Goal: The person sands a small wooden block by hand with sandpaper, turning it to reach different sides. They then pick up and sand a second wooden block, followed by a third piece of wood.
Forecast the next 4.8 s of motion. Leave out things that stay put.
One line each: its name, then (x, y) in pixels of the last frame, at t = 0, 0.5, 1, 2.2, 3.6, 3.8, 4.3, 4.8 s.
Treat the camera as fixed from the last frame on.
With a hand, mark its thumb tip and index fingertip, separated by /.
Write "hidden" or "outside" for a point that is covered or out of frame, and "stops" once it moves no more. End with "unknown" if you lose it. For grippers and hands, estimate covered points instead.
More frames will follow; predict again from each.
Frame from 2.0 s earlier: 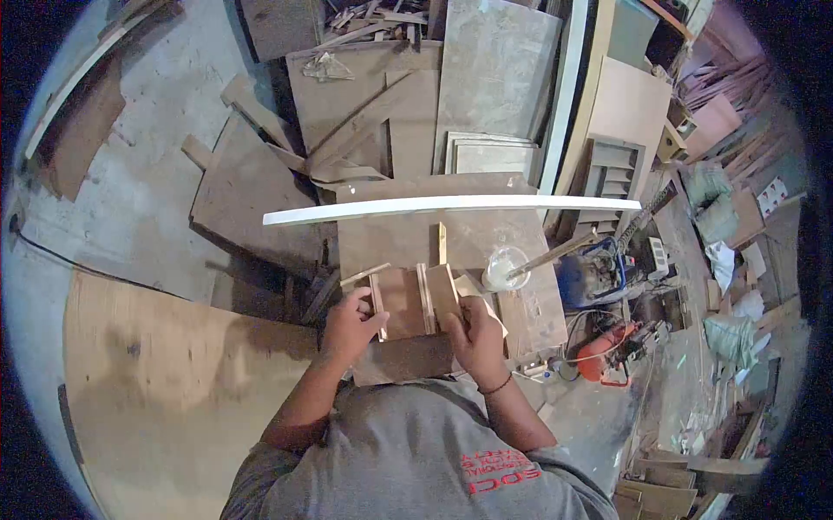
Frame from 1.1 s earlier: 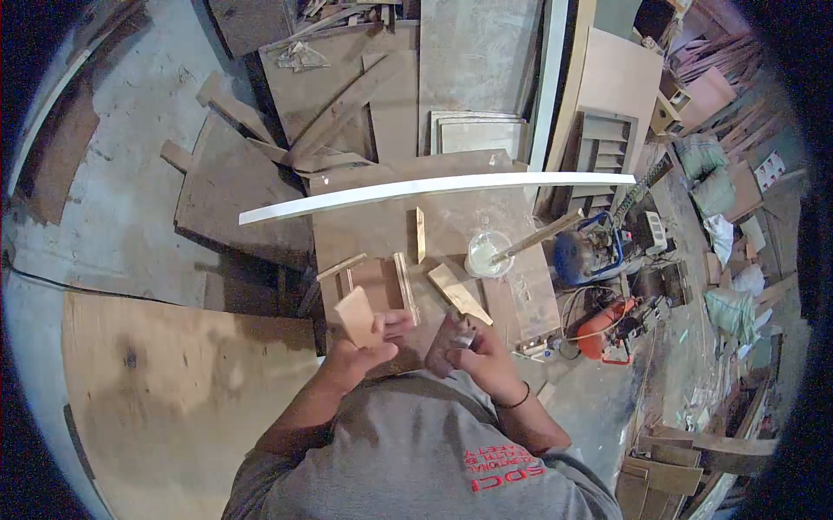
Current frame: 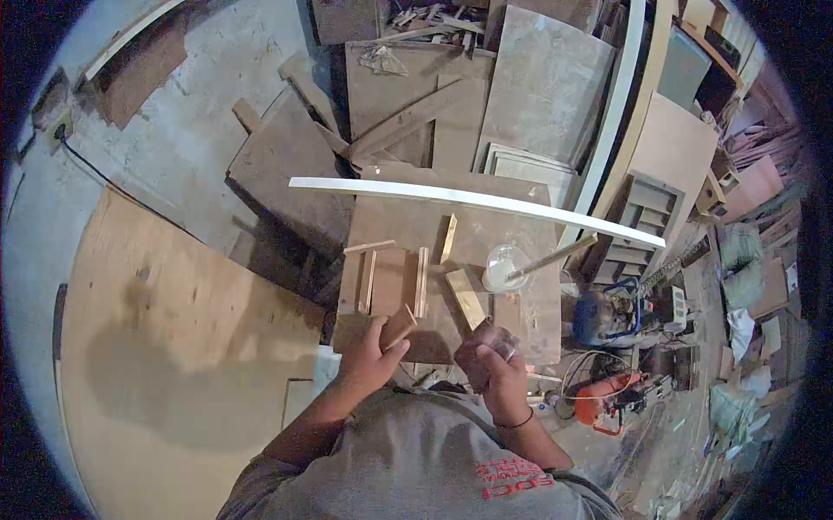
thick plywood block: (420, 282) (420, 282) (420, 283) (382, 283) (346, 326) (338, 307) (338, 304) (336, 325)
dark red sandpaper: (484, 351) (497, 363) (501, 374) (425, 296) (377, 304) (374, 289) (372, 296) (355, 319)
thin flat brown wood piece: (397, 328) (449, 328) (438, 323) hidden hidden hidden hidden hidden
left hand: (406, 344)/(387, 321) (450, 337)/(442, 305) (415, 297)/(408, 278) (363, 327)/(390, 283) (336, 356)/(367, 323) (325, 358)/(354, 313) (319, 356)/(350, 304) (332, 358)/(354, 300)
right hand: (484, 348)/(484, 341) (495, 361)/(498, 349) (495, 377)/(496, 369) (415, 316)/(394, 275) (382, 318)/(363, 273) (367, 329)/(335, 292) (369, 316)/(342, 288) (365, 332)/(329, 296)

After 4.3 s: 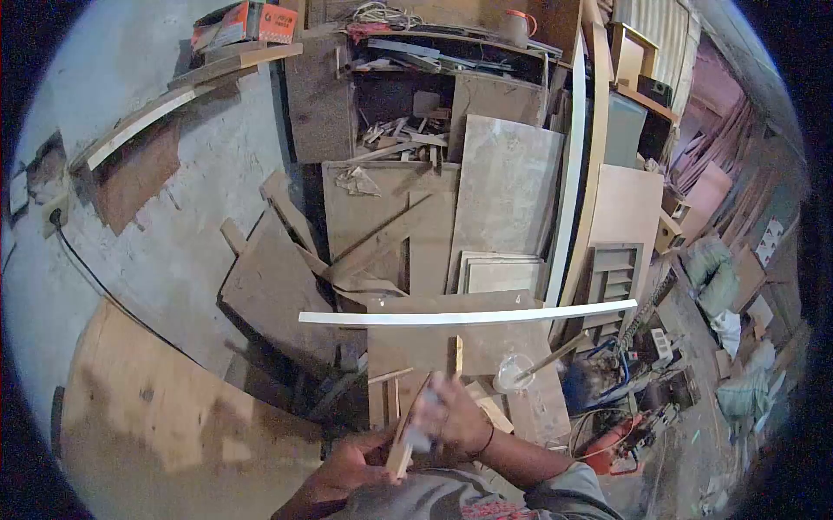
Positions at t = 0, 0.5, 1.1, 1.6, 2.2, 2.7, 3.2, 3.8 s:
thick plywood block: (407, 434) (408, 450) (396, 430) (389, 424) (409, 387) (407, 385) (374, 412) (395, 423)
dark red sandpaper: (424, 421) (414, 441) (409, 402) (405, 394) hidden hidden (438, 378) hidden
left hand: (397, 477)/(406, 431) (408, 476)/(409, 427) (394, 464)/(396, 419) (389, 465)/(394, 421) (404, 457)/(402, 405) (406, 455)/(404, 405) (400, 454)/(397, 420) (396, 469)/(406, 424)
right hand: (426, 437)/(405, 421) (425, 450)/(398, 429) (417, 436)/(388, 405) (410, 434)/(382, 409) (413, 440)/(388, 422) (411, 447)/(382, 438) (440, 381)/(432, 348) (424, 451)/(392, 429)

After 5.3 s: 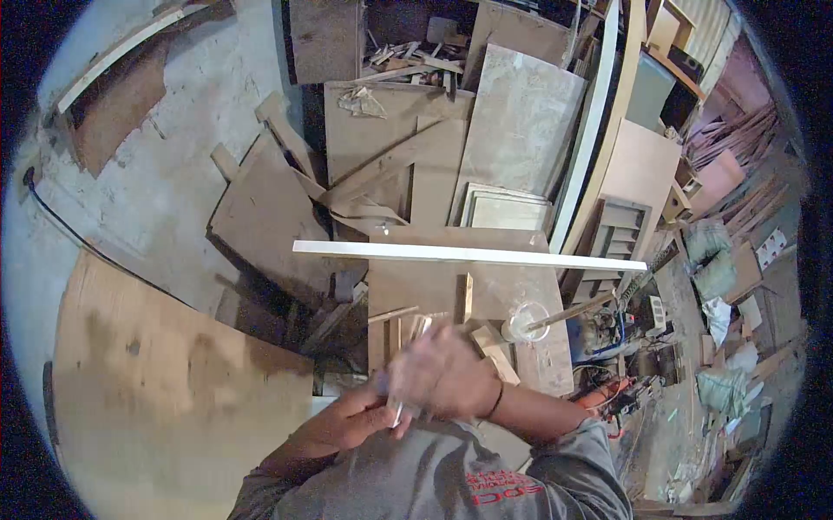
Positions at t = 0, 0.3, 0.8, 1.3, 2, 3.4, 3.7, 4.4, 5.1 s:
thick plywood block: (414, 341) (415, 342) (398, 380) (399, 371) (394, 333) (397, 376) (402, 363) (392, 337) (423, 346)
dark red sandpaper: (385, 382) (395, 364) (412, 332) (420, 321) (395, 365) (430, 351) (476, 353) (485, 369) (444, 377)
left hand: (398, 413)/(416, 373) (392, 415)/(408, 393) (396, 408)/(414, 370) (397, 408)/(416, 382) (375, 409)/(394, 386) (367, 396)/(398, 363) (406, 390)/(408, 359) (382, 352)/(404, 342) (403, 356)/(429, 352)
right hand: (415, 398)/(396, 365) (412, 411)/(383, 387) (418, 375)/(395, 349) (418, 359)/(401, 325) (388, 401)/(360, 375) (441, 350)/(410, 331) (458, 357)/(447, 342) (483, 371)/(478, 355) (442, 389)/(433, 364)

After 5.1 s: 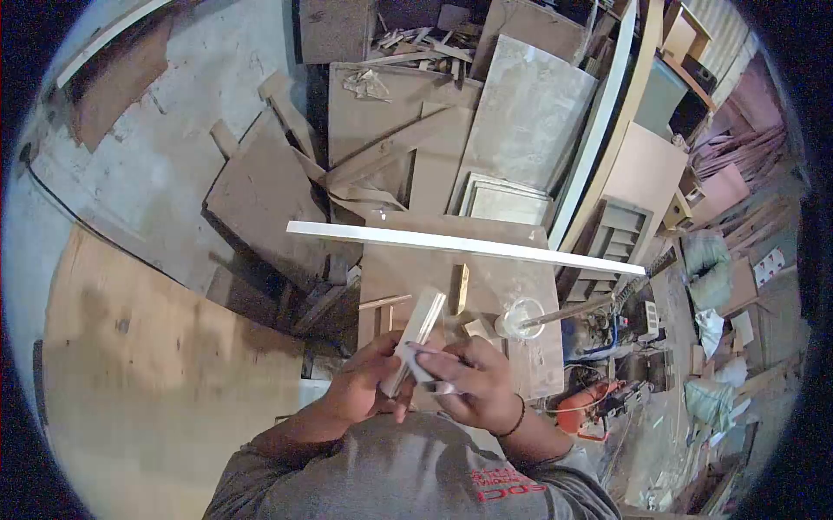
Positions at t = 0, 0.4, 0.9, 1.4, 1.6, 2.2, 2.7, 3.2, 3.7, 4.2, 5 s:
thick plywood block: (414, 338) (426, 332) (415, 325) (398, 346) (403, 345) (408, 333) (400, 326) (400, 322) (394, 330) (401, 347) (394, 329)
dark red sandpaper: (433, 372) (401, 388) (396, 380) (417, 336) (417, 343) (413, 357) (396, 359) (380, 360) (426, 371) (433, 346) (397, 347)
left hand: (392, 348)/(420, 345) (392, 362)/(412, 343) (388, 363)/(401, 339) (374, 358)/(404, 355) (379, 361)/(403, 344) (375, 342)/(403, 350) (369, 341)/(402, 335) (365, 337)/(394, 333) (369, 345)/(399, 323) (374, 347)/(417, 346) (363, 340)/(397, 343)
right hand: (431, 385)/(423, 358) (420, 386)/(403, 351) (406, 373)/(386, 342) (423, 350)/(400, 309) (430, 344)/(410, 310) (414, 363)/(388, 336) (415, 364)/(393, 326) (402, 379)/(372, 354) (420, 373)/(404, 342) (426, 362)/(410, 327) (397, 362)/(378, 329)

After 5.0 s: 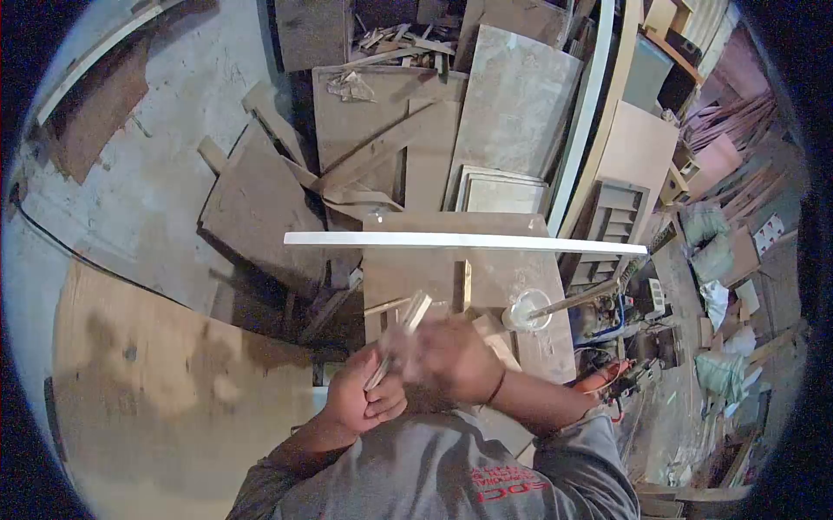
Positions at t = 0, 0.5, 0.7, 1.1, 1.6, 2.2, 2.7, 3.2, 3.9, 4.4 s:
thick plywood block: (401, 335) (385, 344) (389, 345) (424, 329) (448, 370) (498, 372) (529, 388) (524, 379) (510, 383) (508, 390)
dark red sandpaper: (406, 354) (422, 309) (422, 333) (414, 371) (484, 340) (529, 341) (547, 366) (531, 404) (533, 403) (537, 370)
left hand: (371, 350)/(406, 349) (362, 346)/(397, 346) (365, 346)/(398, 351) (383, 350)/(422, 350) (422, 365)/(465, 359) (483, 393)/(502, 365) (526, 418)/(529, 383) (503, 404)/(521, 392) (494, 406)/(499, 411) (498, 413)/(495, 424)
right hand: (407, 368)/(385, 338) (416, 327)/(403, 299) (423, 337)/(407, 309) (422, 379)/(401, 355) (470, 367)/(458, 339) (516, 348)/(516, 315) (539, 372)/(539, 344) (533, 397)/(536, 382) (525, 410)/(525, 385) (524, 391)/(523, 367)

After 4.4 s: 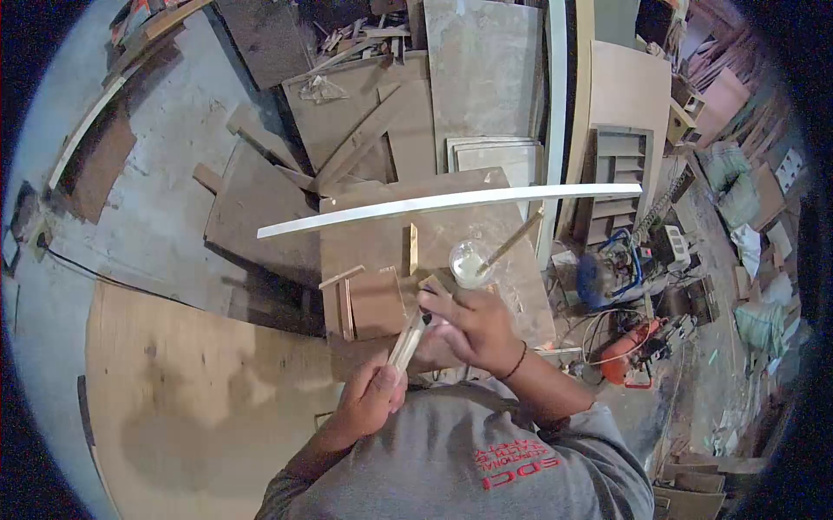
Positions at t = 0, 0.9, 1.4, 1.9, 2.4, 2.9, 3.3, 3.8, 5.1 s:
thick plywood block: (409, 343) (395, 336) (381, 300) (423, 331) (418, 339) (414, 338) (414, 336) (405, 341) (389, 369)
dark red sandpaper: (439, 321) (455, 289) (474, 327) (433, 348) (434, 343) (421, 345) (408, 366) (417, 345) (408, 360)
left hand: (391, 366)/(401, 381) (394, 361)/(391, 330) (363, 316)/(398, 301) (400, 341)/(425, 343) (399, 344)/(422, 347) (401, 354)/(413, 352) (391, 354)/(408, 331) (383, 352)/(400, 326) (367, 367)/(395, 365)
right hand: (430, 346)/(413, 316) (447, 311)/(437, 300) (468, 350)/(451, 317) (446, 341)/(420, 316) (434, 349)/(415, 317) (434, 354)/(407, 327) (427, 374)/(398, 351) (425, 365)/(400, 340) (419, 365)/(388, 338)

